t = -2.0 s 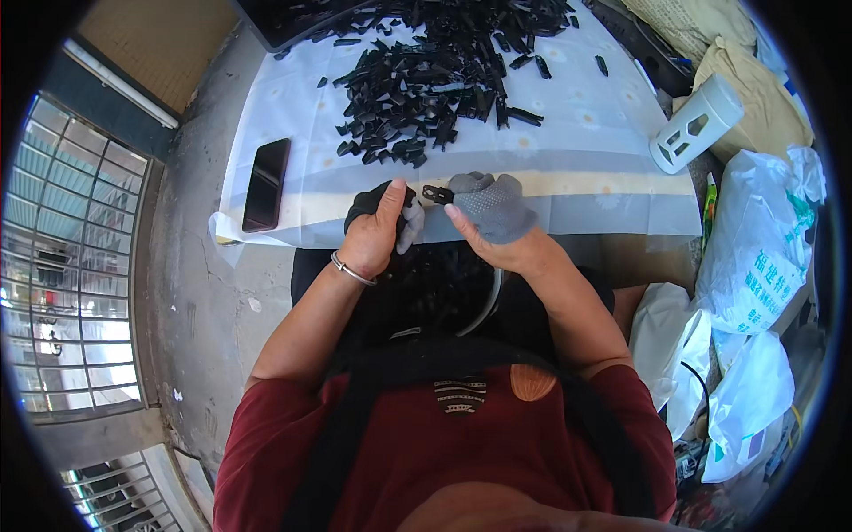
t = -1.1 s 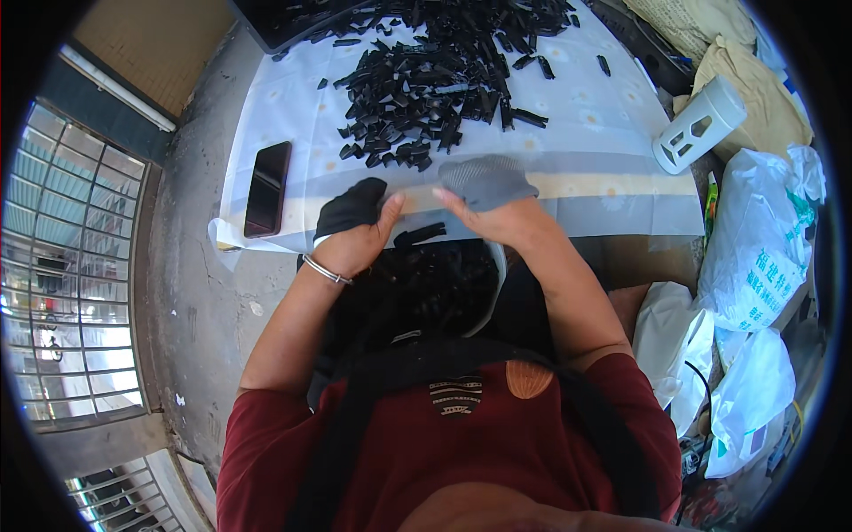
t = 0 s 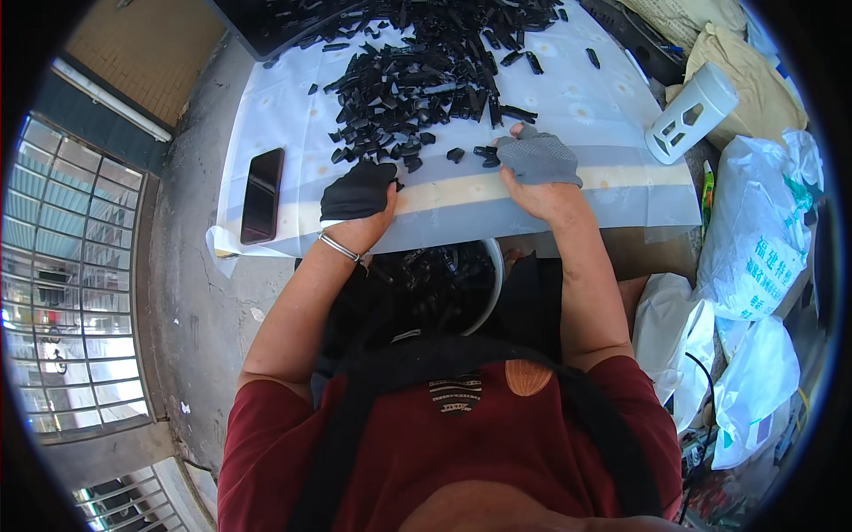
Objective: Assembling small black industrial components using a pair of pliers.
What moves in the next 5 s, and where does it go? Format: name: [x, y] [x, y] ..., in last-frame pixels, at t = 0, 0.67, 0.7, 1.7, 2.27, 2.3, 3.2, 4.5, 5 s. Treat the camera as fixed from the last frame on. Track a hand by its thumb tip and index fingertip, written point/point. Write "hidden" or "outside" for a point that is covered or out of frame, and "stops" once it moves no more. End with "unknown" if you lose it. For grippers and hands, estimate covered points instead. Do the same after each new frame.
black plastic clip: [487, 153] [427, 214] [428, 212] [434, 208] [440, 210] [439, 210] [429, 229] hidden hidden
black plastic clip: [495, 113] [495, 113] [495, 113] [495, 113] [495, 113] [495, 113] [495, 113] [497, 127] [446, 233]
small black plastic lever piece: [455, 156] [455, 156] [455, 156] [455, 156] [455, 156] [455, 156] [455, 156] hidden [433, 232]
left hand: [391, 186]/[387, 175] [417, 217]/[408, 182] [416, 216]/[407, 185] [405, 189]/[419, 213] [418, 186]/[420, 212] [419, 187]/[421, 211] [423, 203]/[424, 224] [482, 177]/[485, 163] [444, 235]/[454, 197]
right hand: [510, 157]/[504, 145] [440, 224]/[438, 203] [441, 226]/[438, 205] [449, 223]/[453, 200] [453, 227]/[455, 203] [453, 227]/[454, 205] [434, 245]/[432, 222] [506, 139]/[510, 129] [452, 244]/[440, 217]

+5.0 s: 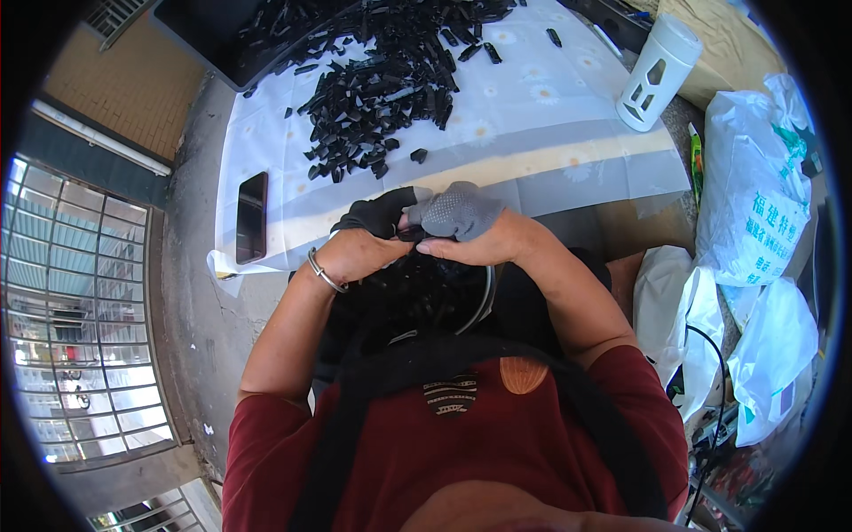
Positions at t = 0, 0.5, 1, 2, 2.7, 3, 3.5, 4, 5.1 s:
black plastic clip: [413, 234] [415, 200] [398, 226] hidden hidden hidden hidden hidden hidden
black plastic clip: hidden hidden hidden hidden hidden [468, 148] [414, 207] [418, 202] [402, 235]
small black plastic lever piece: [402, 234] [392, 211] hidden hidden hidden hidden hidden hidden hidden
small black plastic lever piece: [418, 156] [418, 156] [418, 156] hidden hidden hidden hidden [393, 203] hidden
left hand: [415, 235]/[422, 198] [378, 199]/[404, 221] [391, 211]/[393, 227] [417, 163]/[424, 150] [408, 158]/[415, 153] [412, 172]/[411, 163] [403, 200]/[420, 208] [380, 191]/[401, 212] [382, 217]/[395, 234]
right hand: [422, 244]/[408, 219] [422, 226]/[427, 199] [404, 234]/[402, 215] [499, 101]/[501, 86] [495, 167]/[496, 152] [468, 162]/[467, 143] [418, 223]/[416, 204] [435, 223]/[432, 202] [413, 249]/[400, 236]

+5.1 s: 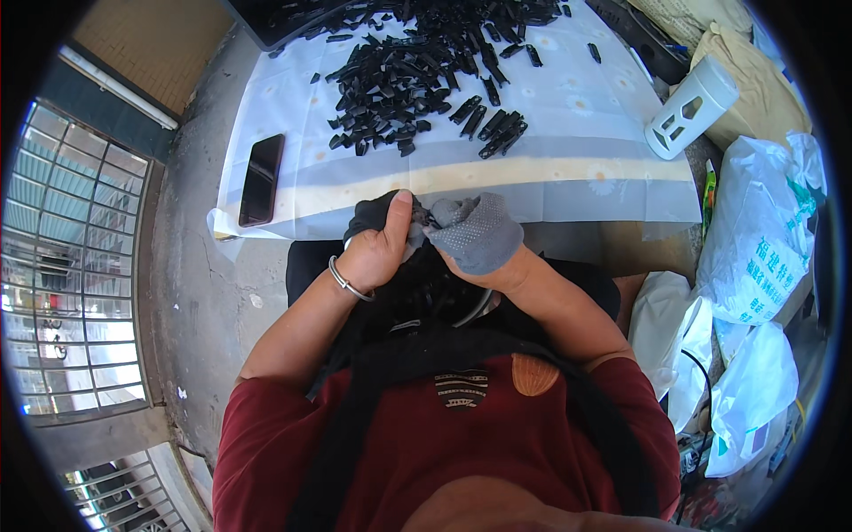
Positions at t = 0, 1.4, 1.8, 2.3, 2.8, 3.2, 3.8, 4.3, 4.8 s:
black plastic clip: hidden [453, 168] [451, 192] [423, 203] [436, 203] [438, 214] [427, 220] hidden hidden
left hand: [408, 196]/[416, 215] [397, 167]/[401, 153] [423, 215]/[432, 197] [413, 186]/[430, 203] [403, 176]/[418, 197] [406, 179]/[415, 195] [420, 199]/[417, 215] [413, 141]/[409, 131] [385, 152]/[385, 132]
right hand: [433, 233]/[422, 218] [454, 184]/[456, 163] [439, 214]/[442, 183] [427, 215]/[429, 194] [450, 206]/[448, 196] [447, 206]/[447, 208] [435, 214]/[427, 198] [493, 156]/[500, 143] [522, 141]/[520, 130]

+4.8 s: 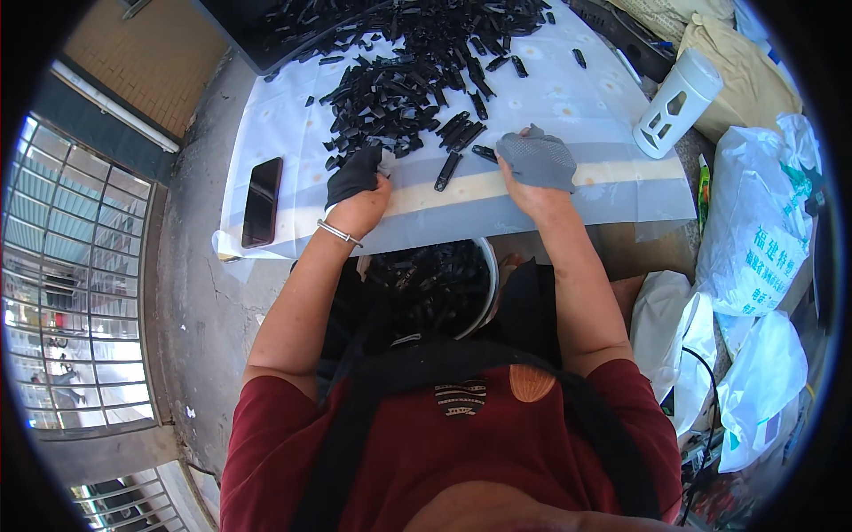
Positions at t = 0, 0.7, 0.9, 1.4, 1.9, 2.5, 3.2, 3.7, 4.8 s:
black plastic clip: [486, 154] [421, 201] [428, 199] [423, 220] [409, 225] [413, 231] hidden hidden hidden
black plastic clip: [447, 172] [447, 172] [447, 172] [447, 172] [447, 172] [447, 172] [443, 182] [451, 169] [414, 221]
left hand: [378, 173]/[378, 154] [404, 200]/[424, 209] [389, 195]/[411, 218] [406, 205]/[410, 224] [383, 203]/[417, 215] [382, 213]/[400, 232] [399, 168]/[385, 148] [401, 164]/[400, 147] [411, 234]/[411, 217]
right hand: [511, 155]/[509, 143] [426, 223]/[429, 198] [431, 219]/[434, 195] [437, 234]/[439, 225] [420, 242]/[424, 234] [426, 246]/[430, 230] [463, 178]/[453, 163] [461, 183]/[462, 165] [426, 233]/[417, 210]

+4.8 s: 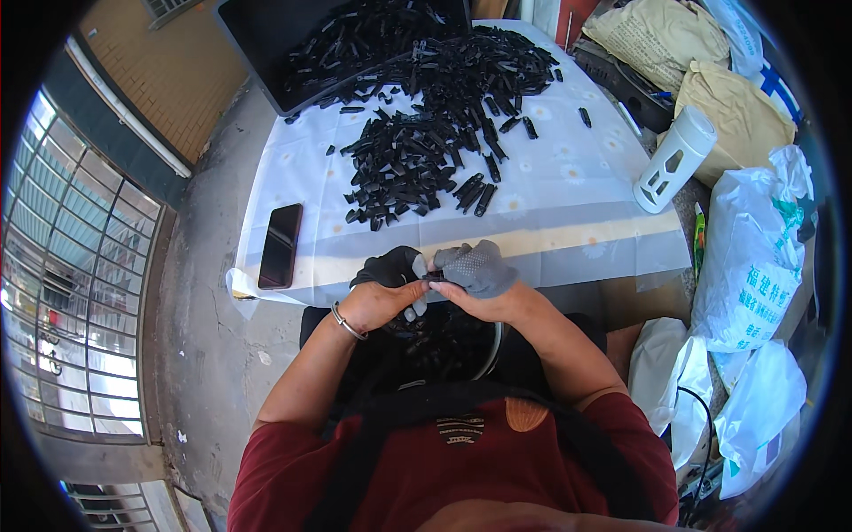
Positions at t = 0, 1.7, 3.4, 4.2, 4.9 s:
black plastic clip: [433, 275] [415, 284] hidden hidden hidden
left hand: [426, 286]/[426, 270] [397, 268]/[399, 282] [391, 260]/[406, 255] [401, 257]/[404, 288] [413, 219]/[409, 204]
right hand: [440, 286]/[433, 264] [423, 303]/[415, 282] [404, 286]/[410, 267] [430, 290]/[429, 272] [455, 212]/[462, 199]

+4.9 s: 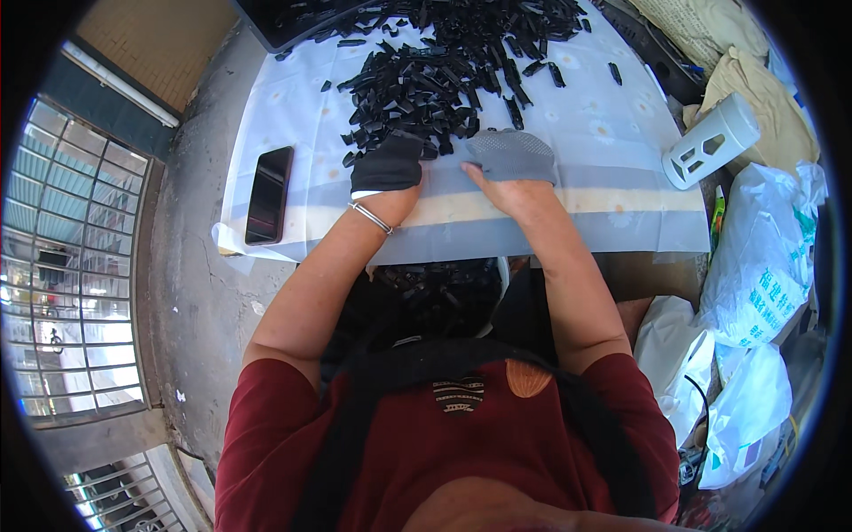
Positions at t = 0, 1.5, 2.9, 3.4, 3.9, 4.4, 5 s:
black plastic clip: hidden hidden [476, 169] [438, 218] [432, 225] [428, 241] hidden
left hand: [420, 164]/[415, 147] [400, 192]/[418, 224] [391, 202]/[382, 190] [418, 234]/[415, 217] [388, 208]/[404, 235] [420, 222]/[420, 234] [427, 141]/[430, 129]
right hand: [469, 159]/[477, 144] [443, 228]/[448, 206] [495, 171]/[478, 155] [432, 231]/[437, 210] [439, 241]/[446, 223] [438, 253]/[434, 233] [476, 133]/[475, 122]

